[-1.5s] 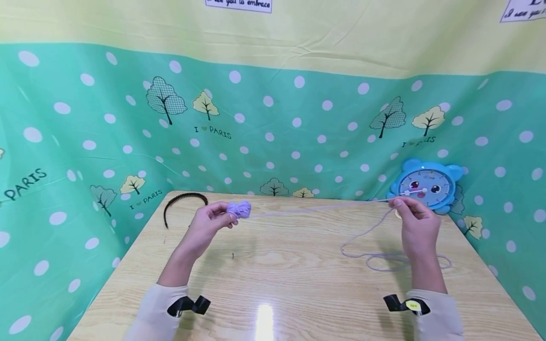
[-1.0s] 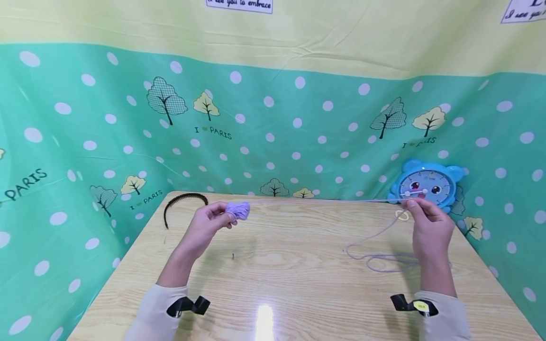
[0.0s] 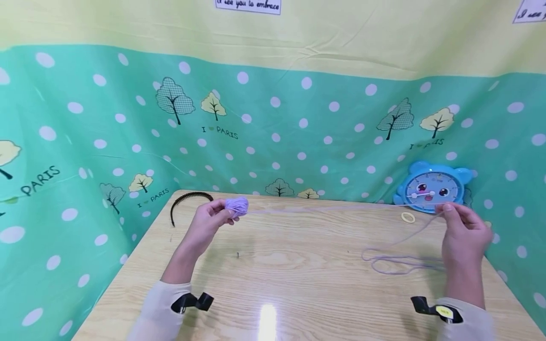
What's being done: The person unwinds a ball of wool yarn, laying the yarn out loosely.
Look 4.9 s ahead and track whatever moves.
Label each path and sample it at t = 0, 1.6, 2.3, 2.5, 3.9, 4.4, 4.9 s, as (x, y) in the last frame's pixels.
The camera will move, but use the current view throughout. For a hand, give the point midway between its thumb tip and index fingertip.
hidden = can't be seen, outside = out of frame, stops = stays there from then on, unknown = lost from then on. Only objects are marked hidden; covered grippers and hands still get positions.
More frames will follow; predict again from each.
ball of purple wool yarn: (237, 207) (241, 207) (229, 202) (228, 203) (232, 210) (226, 209) (218, 207)

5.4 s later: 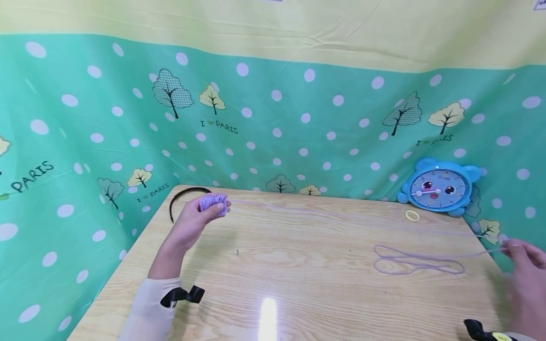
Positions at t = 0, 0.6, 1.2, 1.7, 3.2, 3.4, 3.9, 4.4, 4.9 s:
ball of purple wool yarn: (213, 204) (219, 205) (232, 211) (235, 211) (240, 215) stops
left hand: (221, 203) (225, 205) (238, 212) (242, 213) (248, 217) stops
right hand: (515, 240) (471, 247) (450, 220) (381, 199) (263, 218) (259, 220) (266, 217) (277, 217) (294, 219)

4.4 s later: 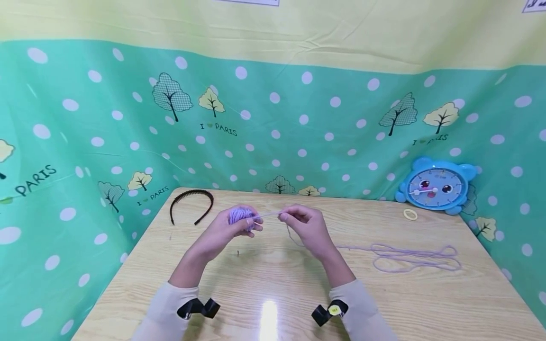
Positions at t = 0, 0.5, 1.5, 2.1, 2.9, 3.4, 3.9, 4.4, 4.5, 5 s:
ball of purple wool yarn: (242, 218) (242, 217) (244, 218) (241, 214) (232, 206) stops
left hand: (253, 220) (251, 219) (253, 221) (249, 217) (239, 205) (234, 201) (239, 206) stops
right hand: (277, 217) (293, 219) (339, 210) (353, 205) (362, 205) (367, 205) (383, 201) (400, 199) (404, 199) (439, 198)

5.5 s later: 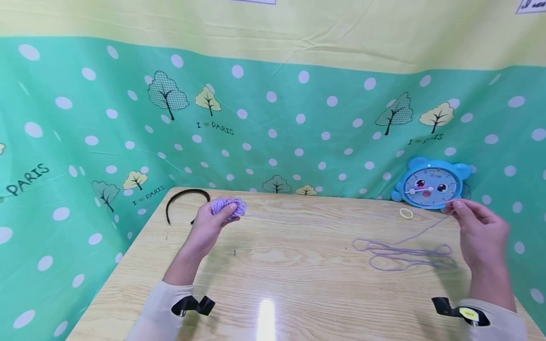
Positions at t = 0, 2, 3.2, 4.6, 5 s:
right hand: (455, 201) (461, 239) (447, 223) (310, 198) (284, 203)

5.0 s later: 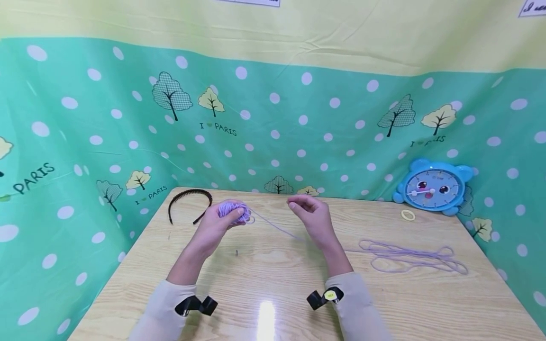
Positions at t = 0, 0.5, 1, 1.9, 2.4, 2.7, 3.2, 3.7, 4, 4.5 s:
right hand: (286, 203) (264, 212) (257, 219) (285, 213) (300, 212) (315, 210) (341, 205) (356, 201) (363, 200) (374, 198)

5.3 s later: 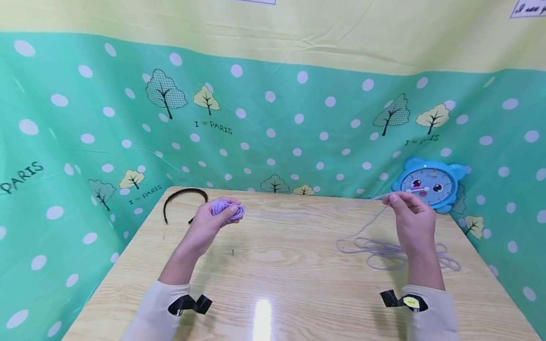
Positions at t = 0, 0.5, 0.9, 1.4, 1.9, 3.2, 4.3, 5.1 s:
right hand: (390, 195) (410, 197) (422, 197) (440, 198) (462, 204) (477, 224) (454, 243) (454, 246)

